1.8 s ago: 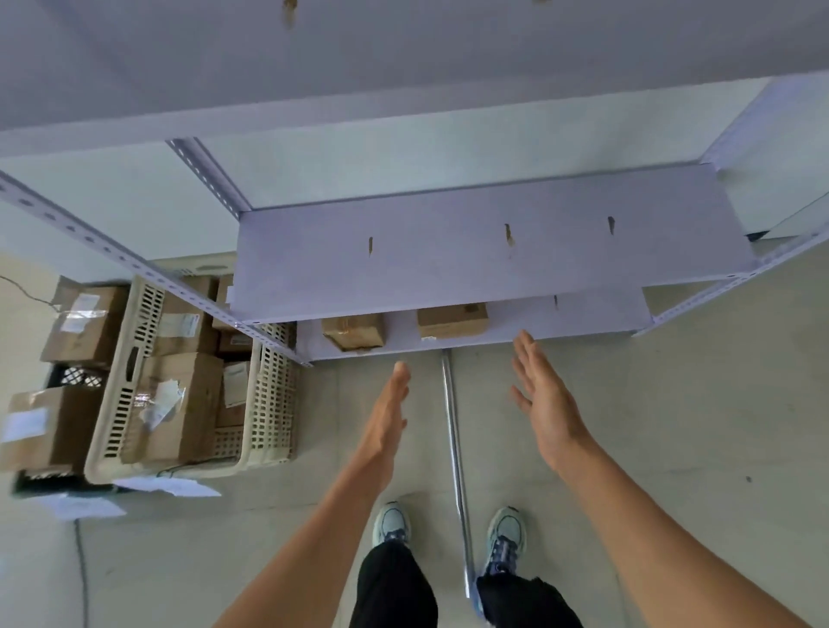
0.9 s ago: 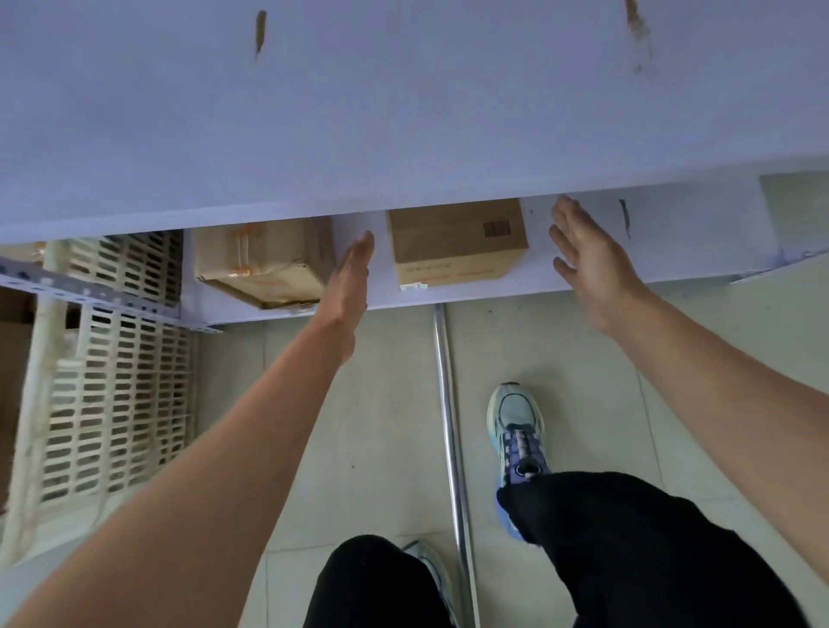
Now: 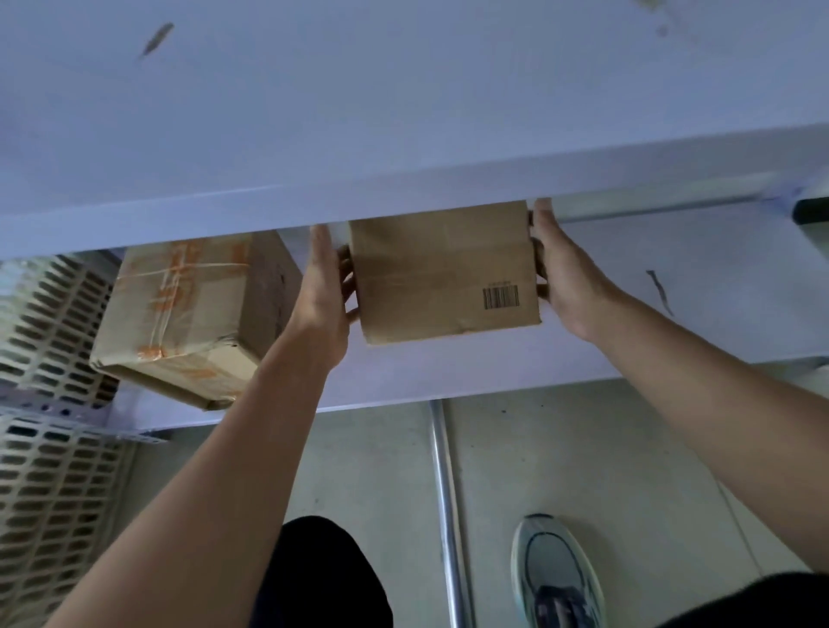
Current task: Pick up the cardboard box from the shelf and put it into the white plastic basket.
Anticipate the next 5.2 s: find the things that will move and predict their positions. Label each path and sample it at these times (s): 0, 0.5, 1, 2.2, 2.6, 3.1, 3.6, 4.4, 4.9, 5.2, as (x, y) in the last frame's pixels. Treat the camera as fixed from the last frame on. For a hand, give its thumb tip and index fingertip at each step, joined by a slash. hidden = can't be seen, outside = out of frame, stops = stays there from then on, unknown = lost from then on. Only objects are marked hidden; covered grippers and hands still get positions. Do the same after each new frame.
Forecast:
cardboard box with red and yellow tape: (444, 272) (442, 286) (439, 274) (442, 280) (433, 328) hidden hidden hidden outside outside
left hand: (314, 222)/(377, 244) (321, 266)/(375, 282) (313, 268)/(377, 285) (326, 288)/(361, 272) (283, 341)/(336, 323) unknown
right hand: (541, 200)/(499, 216) (552, 250)/(519, 282) (563, 238)/(509, 265) (551, 262)/(494, 267) (573, 307)/(505, 316) (568, 534)/(319, 596) unknown

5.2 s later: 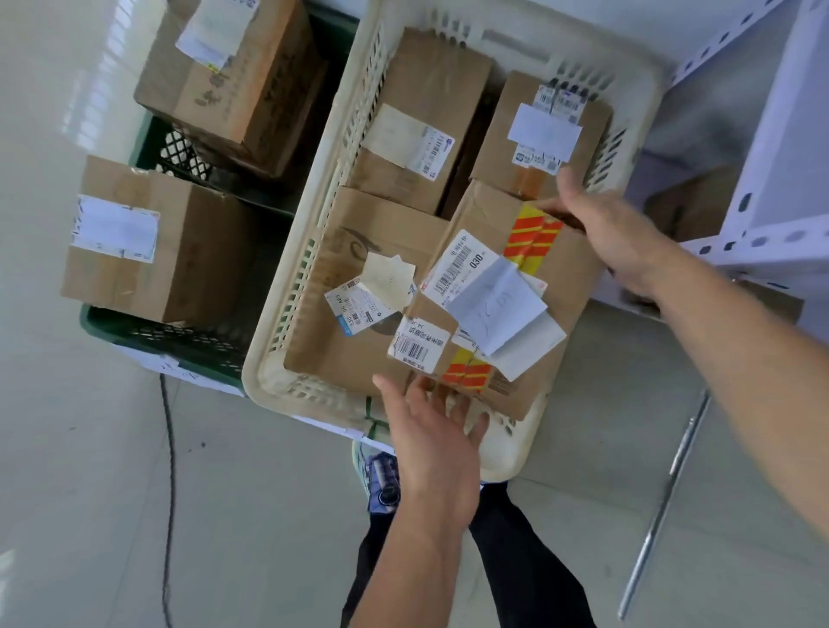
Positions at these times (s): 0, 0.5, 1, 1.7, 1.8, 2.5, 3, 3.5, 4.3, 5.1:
cardboard box with red and yellow tape: (496, 300) (523, 306) (492, 287) (504, 295) stops
cardboard box with orange-printed clear tape: (700, 214) (700, 214) (700, 214) (700, 214) (700, 214) (700, 214) (700, 214) (761, 292) (775, 305) (787, 318)
left hand: (386, 368)/(440, 357) (419, 383)/(465, 360) (411, 337)/(449, 339) (408, 346)/(445, 338) (437, 345)/(469, 330) (813, 523)/(740, 462) (798, 355)/(734, 330) (738, 216)/(717, 224) (707, 258)/(714, 257) (712, 261)/(726, 267)
right hand: (558, 166)/(518, 214) (571, 162)/(534, 217) (522, 189)/(516, 228) (685, 261)/(651, 226) (767, 312)/(715, 259) outside outside outside/(784, 255) outside/(780, 281) outside/(805, 289)

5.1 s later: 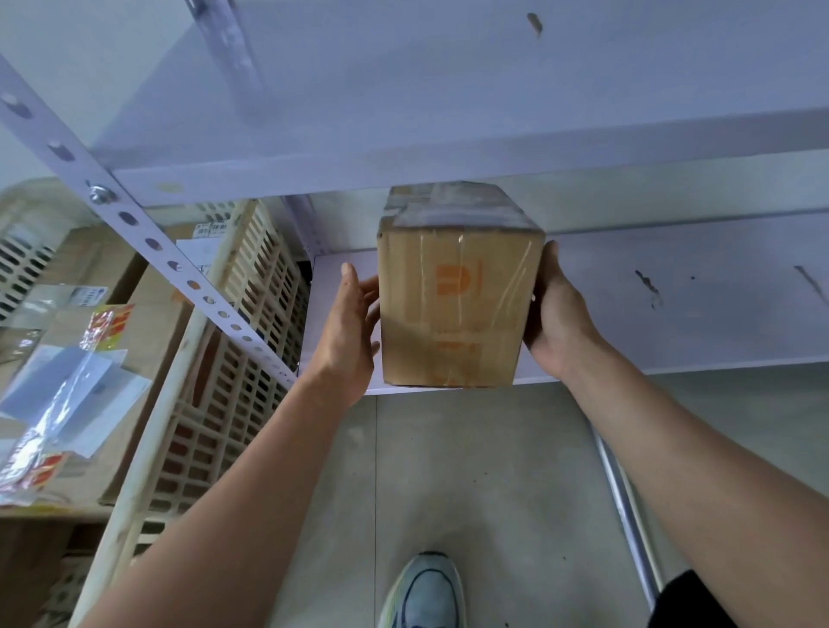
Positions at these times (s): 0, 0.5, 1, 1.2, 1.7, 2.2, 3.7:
cardboard box with orange-printed clear tape: (459, 285) (459, 278) (463, 290) (480, 332) (422, 483) outside outside
left hand: (349, 268)/(400, 277) (356, 287)/(414, 293) (368, 312)/(433, 319) (364, 349)/(441, 361) (14, 620)/(303, 549) unknown
right hand: (554, 244)/(495, 261) (541, 269)/(488, 283) (550, 293)/(496, 296) (578, 338)/(517, 339) (659, 444)/(520, 438) outside/(11, 534) outside

